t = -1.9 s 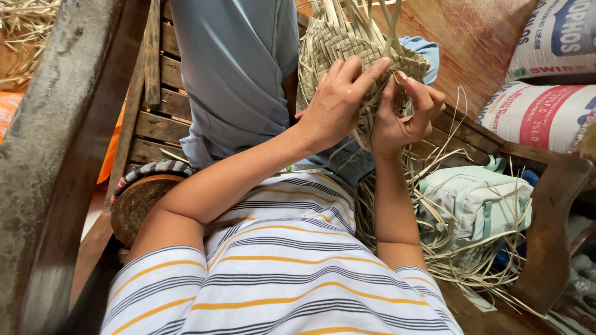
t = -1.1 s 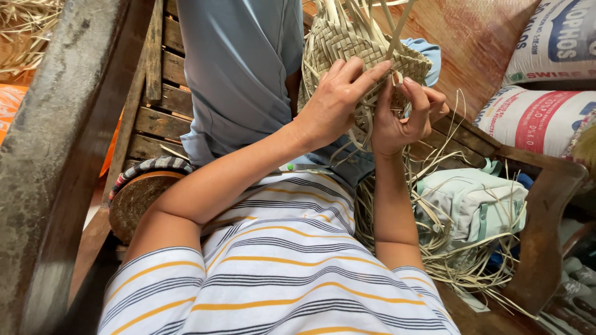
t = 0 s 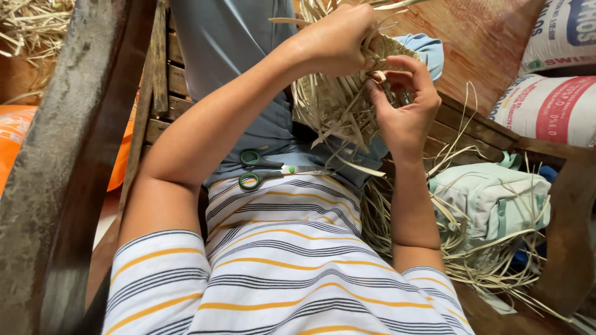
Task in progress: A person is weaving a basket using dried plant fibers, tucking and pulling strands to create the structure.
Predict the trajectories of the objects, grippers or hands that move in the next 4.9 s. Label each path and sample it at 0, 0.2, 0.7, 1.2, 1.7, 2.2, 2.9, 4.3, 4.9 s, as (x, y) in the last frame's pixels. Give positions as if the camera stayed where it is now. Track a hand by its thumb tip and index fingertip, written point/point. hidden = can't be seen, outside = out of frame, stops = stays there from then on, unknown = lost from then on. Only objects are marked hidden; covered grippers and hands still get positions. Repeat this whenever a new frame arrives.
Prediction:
partly woven straw basket: (349, 82) (353, 82) (370, 68) (380, 61) (392, 66) (393, 70) (395, 75) (375, 110) (368, 105)
left hand: (359, 58)/(348, 51) (360, 62)/(349, 58) (371, 47)/(367, 45) (392, 67)/(382, 67) (391, 71)/(382, 71) (395, 64)/(380, 68) (386, 86)/(392, 76) (392, 131)/(377, 128) (364, 118)/(366, 116)
right hand: (368, 80)/(387, 60) (377, 73)/(398, 66) (371, 99)/(387, 83) (396, 102)/(394, 117) (405, 100)/(407, 96) (385, 121)/(385, 126) (359, 163)/(377, 128) (403, 96)/(395, 95) (373, 120)/(393, 97)

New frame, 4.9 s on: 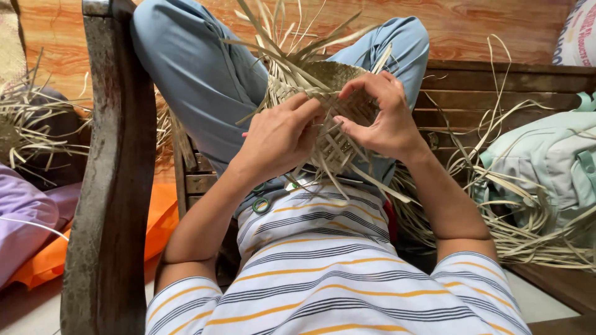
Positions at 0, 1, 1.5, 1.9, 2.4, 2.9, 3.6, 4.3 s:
partly woven straw basket: (319, 112) (324, 107) (329, 105) (331, 102) (332, 102) (333, 101) (351, 95) (318, 93)
pink-handled wire weaving needle: (246, 135) (256, 155) (261, 164) (262, 170) (268, 173) (275, 152) (267, 137) (258, 121)
left hand: (315, 125)/(318, 122) (308, 133)/(316, 129) (322, 130)/(329, 127) (317, 129)/(327, 122) (321, 129)/(333, 122) (327, 117)/(335, 114) (327, 105)/(336, 106) (328, 109)/(328, 109)
right hand: (335, 122)/(341, 97) (349, 106)/(344, 98) (357, 99)/(358, 92) (356, 112)/(352, 101) (358, 109)/(362, 105) (360, 108)/(365, 105) (376, 86)/(366, 77) (326, 95)/(334, 92)

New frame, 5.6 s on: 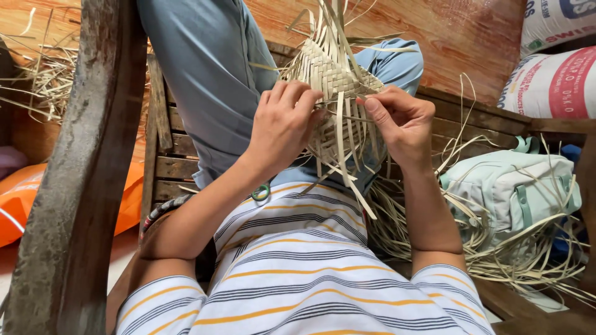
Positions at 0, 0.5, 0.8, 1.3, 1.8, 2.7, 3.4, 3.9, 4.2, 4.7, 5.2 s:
partly woven straw basket: (331, 98) (333, 94) (327, 96) (318, 95) (319, 97) (326, 102) (346, 92) (374, 69) (382, 67) (386, 67) (380, 64)
pink-handled wire weaving needle: hidden (265, 120) (264, 119) (259, 117) (370, 37) hidden hidden hidden hidden hidden hidden
left hand: (323, 109)/(320, 96) (319, 101)/(330, 99) (304, 108)/(335, 99) (301, 116)/(332, 97) (367, 52)/(361, 50) (350, 82)/(366, 70) (356, 72)/(378, 51) (371, 75)/(388, 35) (382, 77)/(391, 37) (387, 80)/(393, 45) (387, 76)/(389, 42)
right hand: (366, 99)/(362, 101) (365, 94)/(368, 92) (362, 97)/(365, 101) (353, 98)/(355, 100) (349, 83)/(353, 84) (355, 90)/(353, 80) (362, 93)/(371, 96) (388, 116)/(386, 91) (386, 111)/(391, 94) (394, 112)/(389, 97) (398, 88)/(391, 89)

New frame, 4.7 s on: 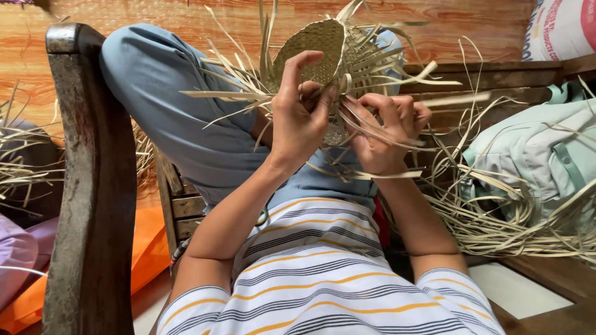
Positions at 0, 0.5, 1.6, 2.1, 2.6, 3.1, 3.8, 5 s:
partly woven straw basket: (328, 79) (324, 77) (324, 131) (307, 118) (335, 118) (299, 114) (316, 111) (467, 87)
left hand: (334, 91)/(323, 60) (332, 87)/(320, 58) (347, 128)/(353, 95) (276, 103)/(252, 67) (343, 147)/(325, 123) (245, 132)/(220, 121) (256, 119)/(249, 97) unknown
right hand: (348, 120)/(346, 104) (351, 94)/(344, 97) (349, 133)/(346, 122) (347, 139)/(348, 133) (380, 139)/(381, 144) (268, 178)/(270, 183) (347, 137)/(346, 140) (474, 135)/(481, 117)

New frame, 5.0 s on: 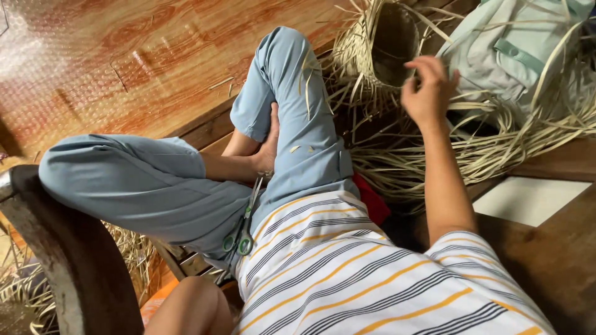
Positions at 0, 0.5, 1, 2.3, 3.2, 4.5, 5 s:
partly woven straw basket: (377, 47) (365, 35) (348, 19) (222, 151) (230, 145) (228, 148) (226, 154)

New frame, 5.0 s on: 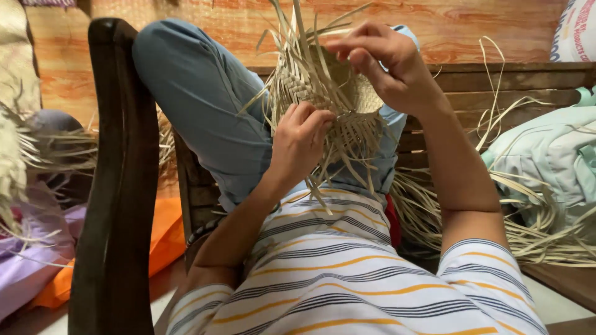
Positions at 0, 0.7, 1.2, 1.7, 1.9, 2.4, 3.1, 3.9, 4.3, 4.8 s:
pink-handled wire weaving needle: hidden hidden hidden hidden hidden (274, 146) (273, 132) (271, 113) hidden hidden
left hand: (327, 117)/(331, 119) (331, 120)/(333, 116) (331, 119)/(334, 116) (328, 118)/(333, 115) (325, 118)/(335, 113) (316, 120)/(338, 107) (319, 114)/(329, 98) (323, 112)/(332, 108) (329, 121)/(321, 117) (338, 109)/(328, 105)
right hand: (353, 57)/(332, 47) (335, 45)/(316, 38) (358, 72)/(354, 87) (348, 96)/(361, 95) (357, 100)/(368, 99) (361, 97)/(368, 96) (350, 110)/(352, 106) (347, 120)/(351, 119) (346, 122)/(353, 82) (339, 111)/(343, 83)

